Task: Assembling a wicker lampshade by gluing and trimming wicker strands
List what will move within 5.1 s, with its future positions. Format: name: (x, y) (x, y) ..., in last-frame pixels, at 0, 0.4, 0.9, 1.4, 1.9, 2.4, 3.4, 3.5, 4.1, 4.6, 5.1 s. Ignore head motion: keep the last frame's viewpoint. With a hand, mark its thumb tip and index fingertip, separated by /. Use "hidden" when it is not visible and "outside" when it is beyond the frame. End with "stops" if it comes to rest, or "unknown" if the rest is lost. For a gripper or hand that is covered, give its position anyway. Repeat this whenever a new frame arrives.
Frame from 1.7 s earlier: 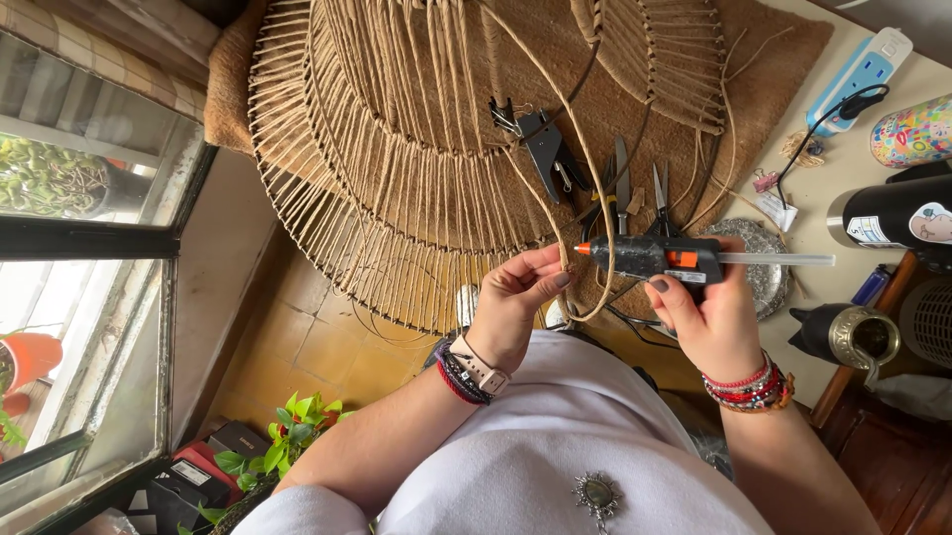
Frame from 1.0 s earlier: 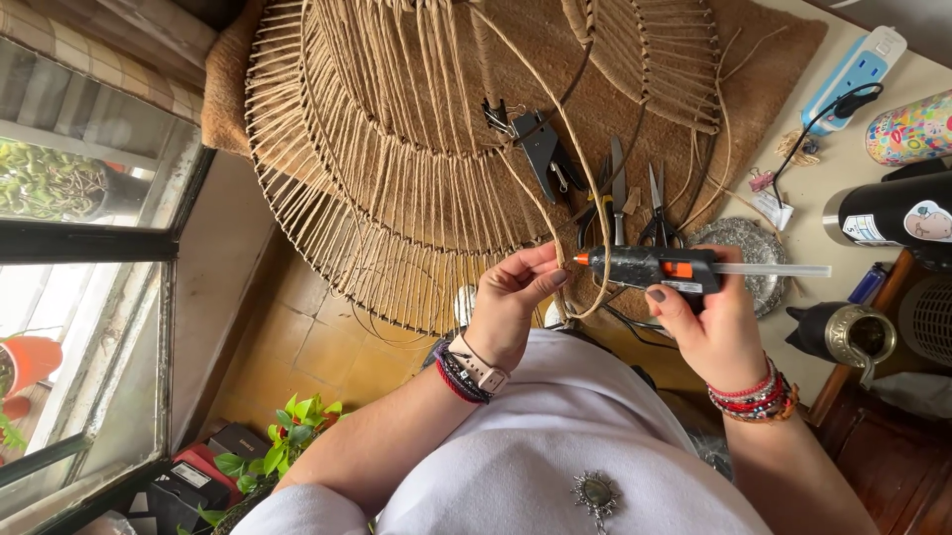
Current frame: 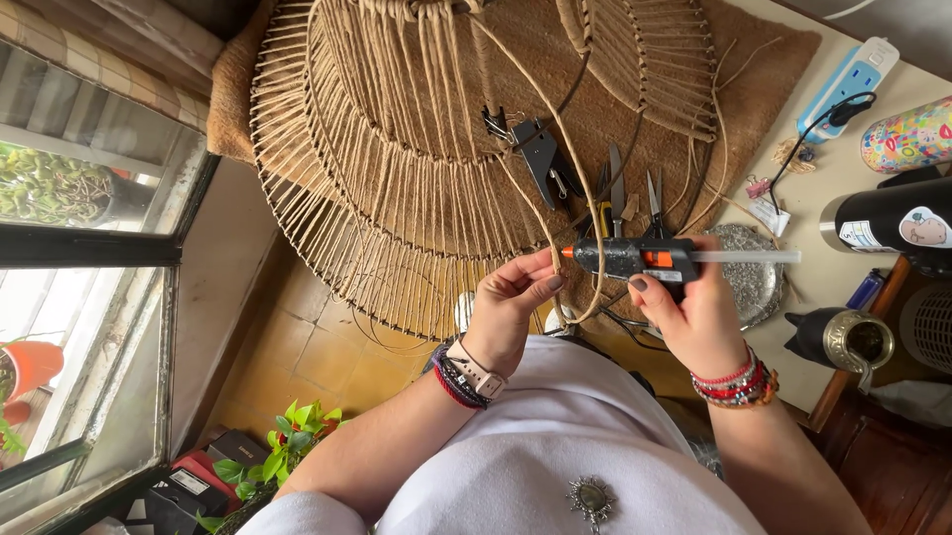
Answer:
black and orange hot glue gun: (641, 260) (711, 256) (718, 298) (724, 290) stops
long thick wicker strand: (574, 155) (574, 155) (574, 155) (602, 146) (608, 126) (595, 136) (597, 124) (594, 128) (585, 136) (593, 133) (592, 134)
left hand: (563, 277)/(556, 252) (570, 278)/(566, 252) (583, 268)/(582, 246) (560, 270)/(566, 252) (559, 256)/(574, 245) (566, 264)/(576, 258) (556, 260)/(573, 266) (577, 267)/(571, 302) (570, 249)/(559, 306) (561, 249)/(586, 279) (550, 257)/(579, 277)
right hand: (642, 276)/(661, 255) (726, 256)/(701, 269) (694, 309)/(706, 335) (617, 300)/(603, 302) (621, 298)/(606, 296) (638, 294)/(621, 295) (615, 299)/(602, 305) (604, 304)/(592, 309) (604, 309)/(593, 317) (612, 304)/(600, 310) (605, 306)/(592, 311)

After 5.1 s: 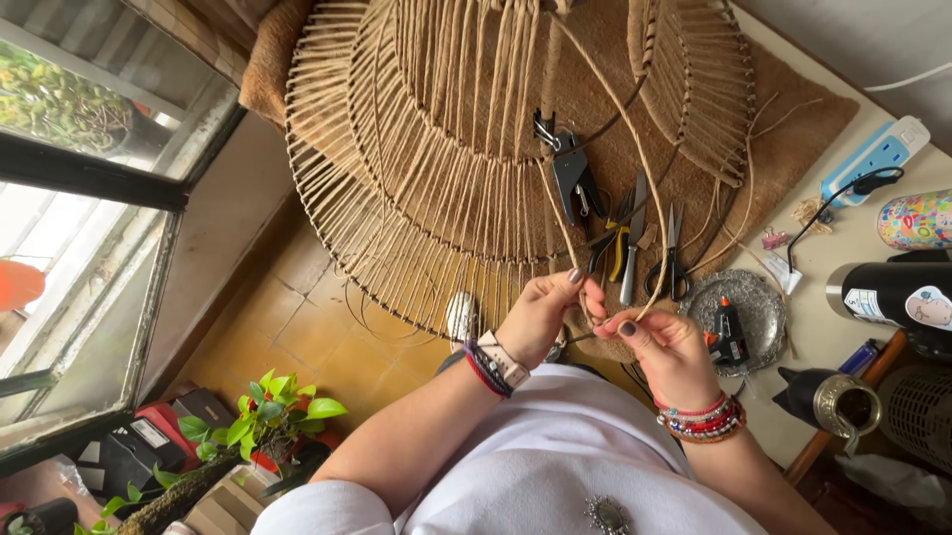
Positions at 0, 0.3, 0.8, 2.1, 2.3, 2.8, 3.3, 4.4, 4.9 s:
long thick wicker strand: (643, 156) (643, 144) (646, 124) outside outside (542, 89) (507, 89) (520, 90) (508, 76)
short thick wicker strand: (564, 226) (554, 231) (531, 220) hidden hidden hidden hidden hidden hidden
black binder clip: (547, 131) (547, 131) (547, 131) (547, 131) (547, 131) (547, 131) (559, 156) (549, 131) (545, 119)
left hand: (577, 269)/(601, 293) (579, 287)/(601, 299) (542, 301)/(551, 275) outside/(442, 24) (472, 27)/outside outside outside outside outside
right hand: (622, 326)/(609, 329) (608, 326)/(595, 332) (549, 310)/(519, 319) outside outside (558, 123)/(579, 83) (569, 175)/(578, 160) (538, 134)/(547, 117) (546, 151)/(516, 153)

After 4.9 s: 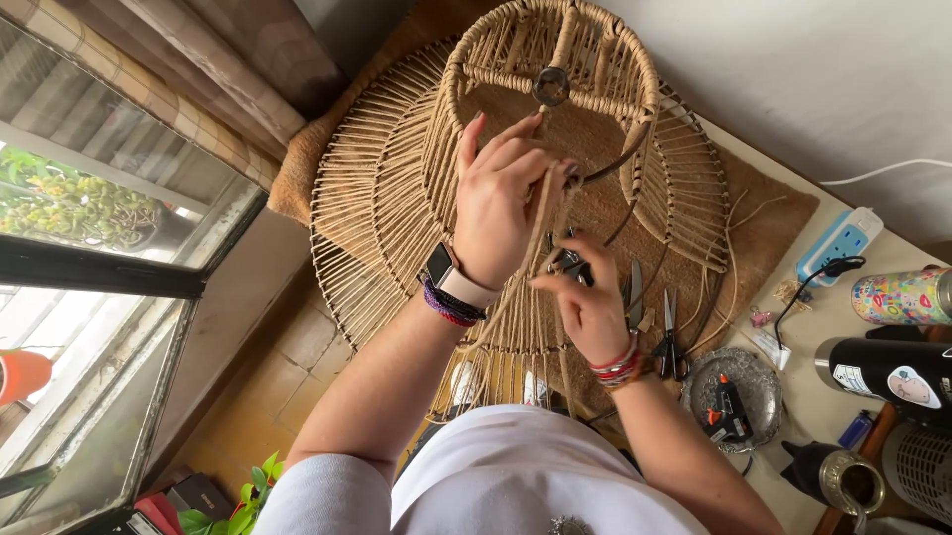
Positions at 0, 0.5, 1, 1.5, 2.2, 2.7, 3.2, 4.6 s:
long thick wicker strand: (535, 238) (501, 243) (524, 221) (538, 244) (559, 242) (503, 205) (490, 212) (554, 187)
black binder clip: (565, 265) (577, 255) (613, 286) (649, 316) (649, 316) (649, 316) (649, 316) hidden
left hand: (562, 166)/(559, 171) (550, 153)/(551, 144) (559, 171)/(558, 179) (546, 158)/(561, 155) (583, 154)/(592, 151) (547, 139)/(546, 155) (442, 294)/(461, 306) (534, 160)/(525, 153)
right hand: (560, 274)/(537, 278) (567, 267)/(578, 251) (671, 305)/(661, 304) (543, 277)/(559, 264) (542, 274)/(563, 265) (507, 265)/(531, 265) (500, 266)/(526, 265) (562, 184)/(560, 172)

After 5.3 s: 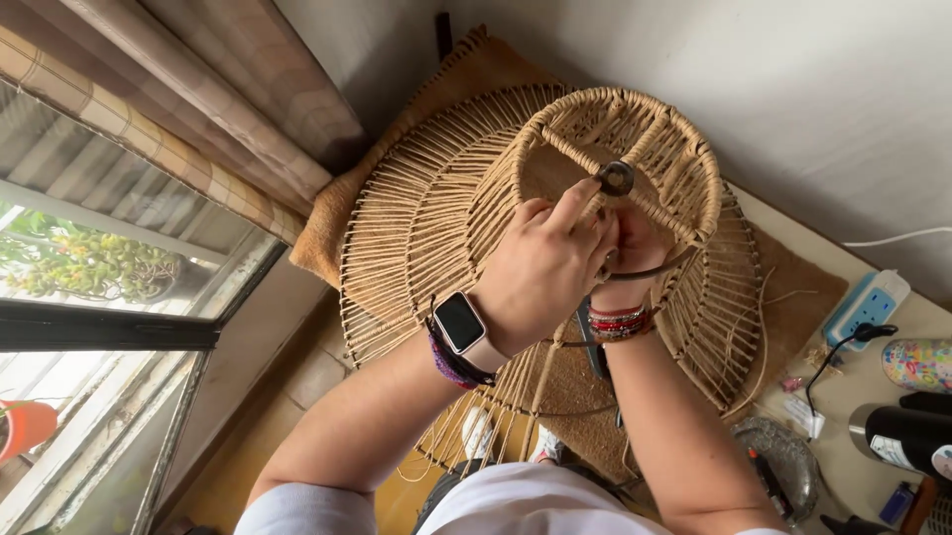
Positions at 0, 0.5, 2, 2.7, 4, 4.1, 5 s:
long thick wicker strand: (602, 275) (628, 338) (594, 440) (589, 424) (545, 491) stops
thin twine: hidden hidden (549, 448) (582, 453) (569, 455) (547, 451) (565, 448)
left hand: (611, 248)/(593, 241) (565, 420)/(572, 438) (573, 437)/(539, 412) (557, 435)/(534, 417) (539, 424)/(528, 366) (546, 419)/(534, 373) (541, 420)/(527, 382)
right hand: (601, 215)/(607, 206) (606, 320)/(597, 308) (619, 384)/(575, 367) (589, 316)/(583, 309) (662, 392)/(597, 377) (556, 433)/(533, 432) (563, 424)/(574, 428)

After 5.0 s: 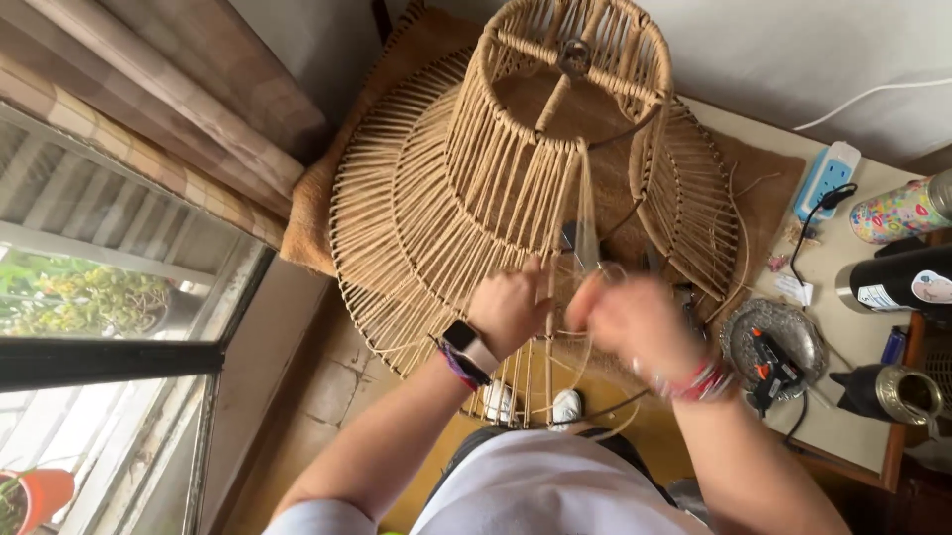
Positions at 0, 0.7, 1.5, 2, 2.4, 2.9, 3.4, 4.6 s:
long thick wicker strand: (591, 223) (591, 223) (591, 223) (591, 223) (591, 223) (591, 223) (591, 223) (529, 183)
thin twine: (583, 334) (586, 349) (574, 349) (575, 352) (565, 355) (564, 368) (576, 361) (584, 348)
left hand: (555, 312)/(535, 282) (577, 327)/(567, 313) (562, 285)/(553, 308) (569, 296)/(578, 306) (566, 303)/(549, 284) (570, 298)/(568, 307) (560, 293)/(580, 310) (542, 318)/(538, 278)
right hand: (577, 312)/(588, 316) (572, 335)/(570, 357) (585, 378)/(584, 392) (589, 383)/(595, 402) (581, 329)/(554, 358) (577, 369)/(570, 384) (588, 399)/(597, 407) (543, 260)/(564, 254)

